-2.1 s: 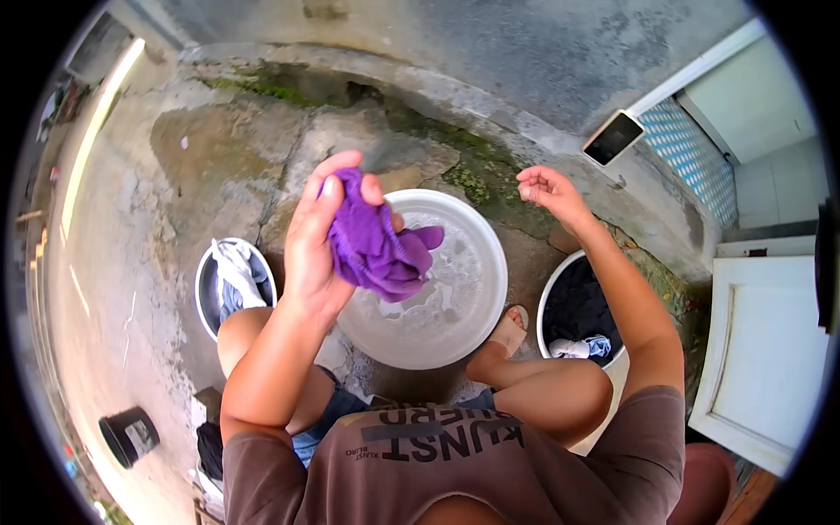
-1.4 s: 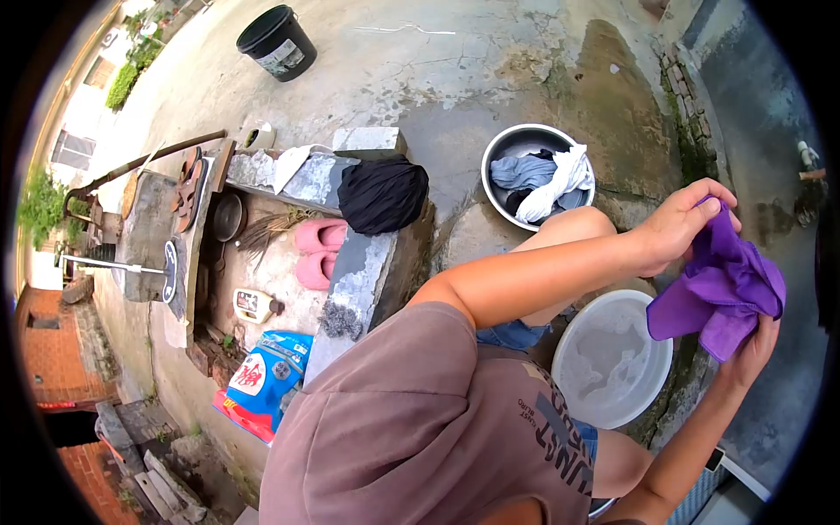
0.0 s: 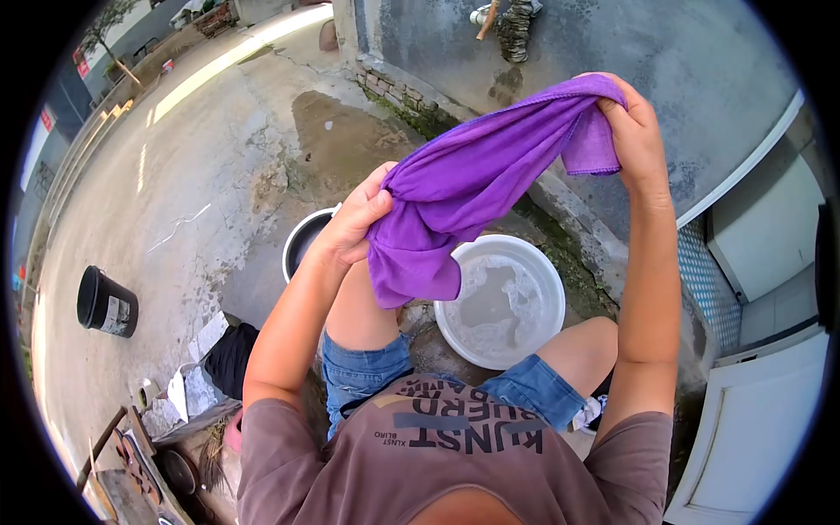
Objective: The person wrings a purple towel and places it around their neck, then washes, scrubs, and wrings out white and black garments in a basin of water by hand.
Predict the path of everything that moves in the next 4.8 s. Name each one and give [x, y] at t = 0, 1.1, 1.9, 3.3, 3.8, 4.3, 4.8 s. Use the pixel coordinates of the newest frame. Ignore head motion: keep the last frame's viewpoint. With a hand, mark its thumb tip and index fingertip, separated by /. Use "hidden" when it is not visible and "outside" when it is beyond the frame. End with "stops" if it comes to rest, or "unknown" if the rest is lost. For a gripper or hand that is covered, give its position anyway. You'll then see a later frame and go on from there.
purple towel: [472, 177] [492, 306] [471, 399] [401, 104] [283, 352] [406, 403] [406, 403]
left hand: [398, 204]/[423, 170] [418, 263]/[467, 228] [464, 244]/[513, 224] [438, 62]/[458, 71] [315, 313]/[315, 342] [467, 231]/[488, 249] [430, 189]/[439, 186]
right hand: [607, 79]/[592, 67] [633, 272]/[627, 240] [552, 259]/[535, 232] [703, 194]/[695, 181] [754, 440]/[752, 439] [602, 295]/[587, 276] [528, 303]/[523, 302]

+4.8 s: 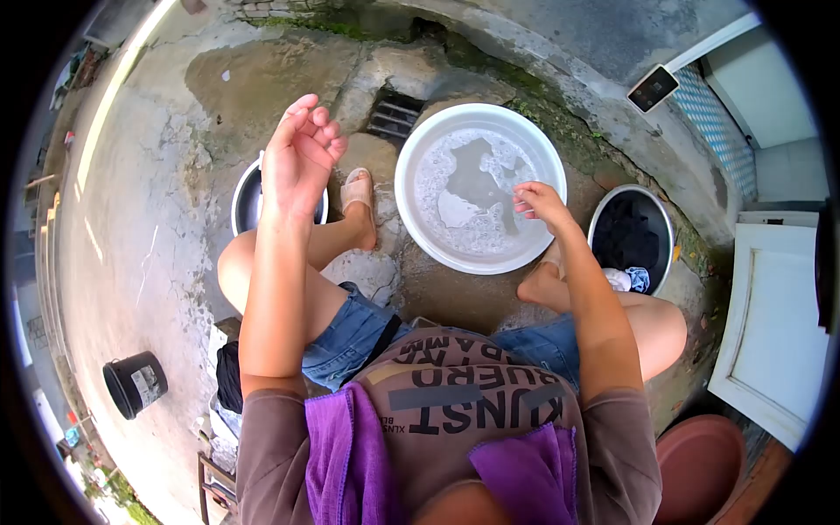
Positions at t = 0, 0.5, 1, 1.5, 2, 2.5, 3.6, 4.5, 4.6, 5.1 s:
white bra: [617, 280] [617, 280] [611, 278] [616, 281] [633, 251] [526, 176] [479, 137] [468, 193] [462, 190] [457, 192]
left hand: [311, 109]/[322, 98] [498, 233]/[501, 234] [510, 230]/[513, 232] [509, 228]/[512, 230] [508, 220]/[513, 221] [485, 154]/[501, 153] [439, 155]/[438, 151] [457, 175]/[468, 186] [448, 168]/[467, 179] [457, 185]/[464, 185]
right hand: [521, 189]/[515, 188] [608, 222]/[609, 217] [622, 266]/[642, 275] [633, 277]/[655, 280] [660, 234]/[667, 212] [559, 163]/[563, 139] [536, 167]/[540, 169] [474, 194]/[478, 187] [452, 193]/[457, 187] [455, 184]/[460, 191]

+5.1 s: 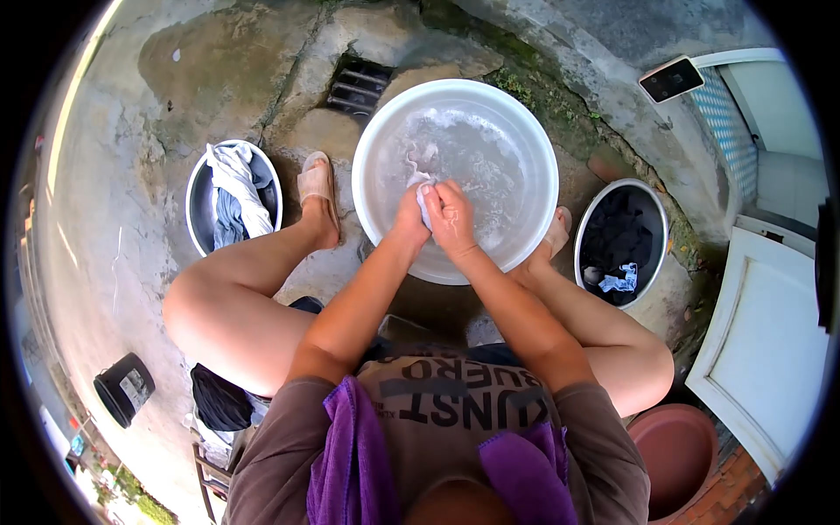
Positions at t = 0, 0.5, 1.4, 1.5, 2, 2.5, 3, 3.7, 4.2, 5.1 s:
white bra: [425, 197] [460, 194] [447, 198] [446, 202] [467, 191] [441, 200] [455, 198] [455, 187] [444, 202] [450, 185]
left hand: [426, 183]/[436, 183] [448, 190]/[451, 178] [429, 164]/[444, 172] [427, 166]/[444, 173] [475, 201]/[476, 197] [429, 188]/[433, 191] [442, 172]/[453, 177] [436, 172]/[429, 154] [429, 172]/[450, 181] [423, 167]/[425, 160]
right hand: [422, 192]/[429, 199] [482, 189]/[493, 184] [446, 174]/[456, 182] [450, 176]/[457, 185] [493, 189]/[492, 185] [445, 202]/[449, 191] [452, 166]/[456, 178] [474, 175]/[487, 154] [456, 193]/[458, 168] [478, 178]/[488, 153]

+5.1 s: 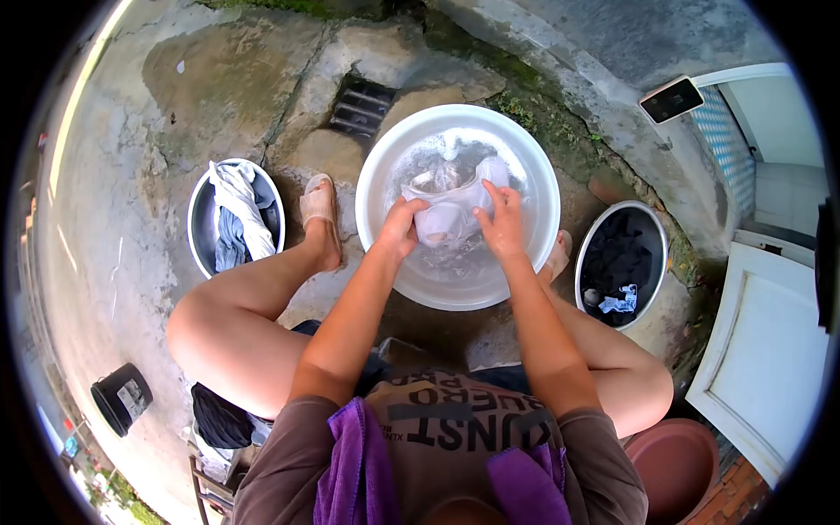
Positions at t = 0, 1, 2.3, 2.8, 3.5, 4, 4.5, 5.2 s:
white bra: [453, 213] [452, 215] [450, 214] [422, 211] [458, 199] [438, 233] [457, 220] [452, 207]
left hand: [426, 195]/[428, 187] [433, 237]/[432, 219] [434, 232]/[431, 210] [417, 174]/[437, 184] [438, 232]/[440, 209] [424, 183]/[446, 197] [439, 177]/[445, 184] [432, 224]/[422, 206]
right hand: [481, 205]/[490, 180] [473, 221]/[484, 209] [463, 219]/[474, 202] [397, 230]/[403, 226] [472, 221]/[483, 200] [423, 227]/[424, 219] [478, 195]/[479, 195] [465, 227]/[472, 206]

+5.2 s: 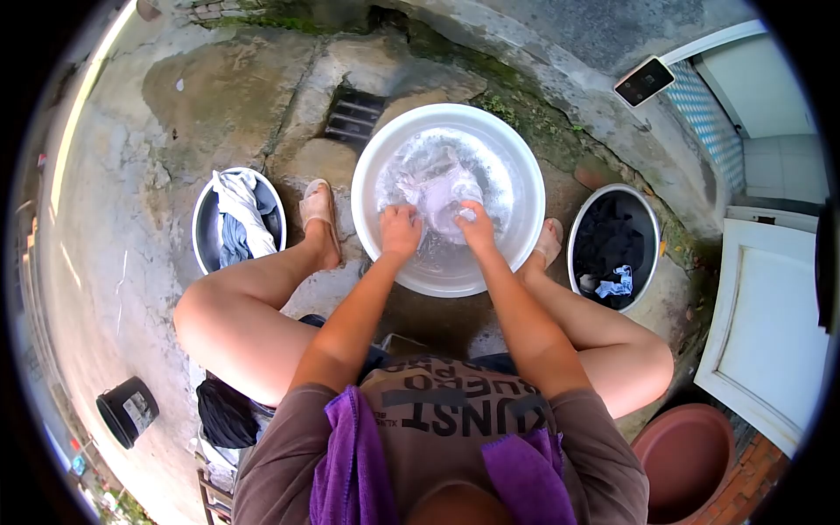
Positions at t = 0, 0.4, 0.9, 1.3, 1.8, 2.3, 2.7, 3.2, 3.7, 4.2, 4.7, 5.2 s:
white bra: [442, 199] [438, 220] [450, 218] [435, 239] [436, 225] [449, 215] [437, 227] [430, 214] [448, 233] [472, 223] [454, 216] [431, 203]
left hand: [424, 217]/[414, 200] [414, 193]/[421, 186] [425, 199]/[430, 188] [407, 189]/[432, 194] [411, 180]/[435, 181] [440, 230]/[432, 212] [424, 190]/[442, 203] [415, 181]/[435, 183] [453, 190]/[446, 193] [465, 221]/[455, 187] [443, 197]/[445, 190] [389, 167]/[417, 162]
right hand: [456, 217]/[461, 197] [458, 222]/[460, 179] [477, 212]/[473, 195] [447, 233]/[443, 201] [462, 209]/[453, 199] [454, 225]/[470, 216] [440, 220]/[439, 207] [433, 224]/[441, 201] [464, 195]/[446, 198] [501, 199]/[488, 194] [469, 218]/[492, 177] [498, 210]/[492, 200]

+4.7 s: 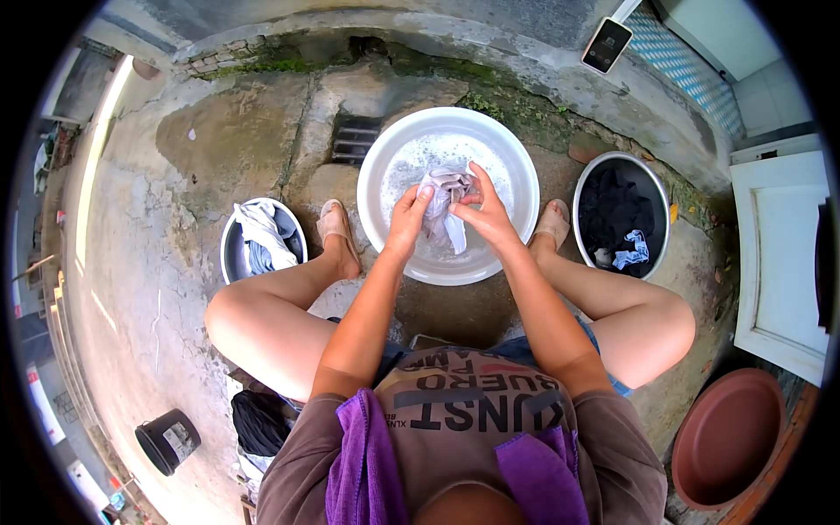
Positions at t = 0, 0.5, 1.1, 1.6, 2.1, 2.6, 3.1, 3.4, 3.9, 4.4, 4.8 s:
white bra: [445, 202] [422, 194] [412, 180] [438, 185] [406, 164] [413, 169] [422, 174] [447, 181] [469, 189] [467, 169] [465, 168]
left hand: [430, 186]/[434, 182] [378, 168]/[403, 161] [368, 159]/[398, 144] [390, 165]/[413, 151] [376, 169]/[381, 138] [374, 172]/[387, 147] [400, 171]/[410, 152] [431, 176]/[438, 166] [459, 182]/[463, 180] [457, 164]/[462, 160] [455, 165]/[459, 160]
right hand: [457, 200]/[473, 161] [484, 190]/[478, 182] [482, 191]/[481, 189] [453, 212]/[459, 180] [485, 196]/[481, 193] [465, 207]/[469, 221] [514, 352]/[520, 340] [521, 346]/[524, 336] [598, 51]/[616, 55] [593, 23]/[631, 42] [596, 24]/[631, 44]

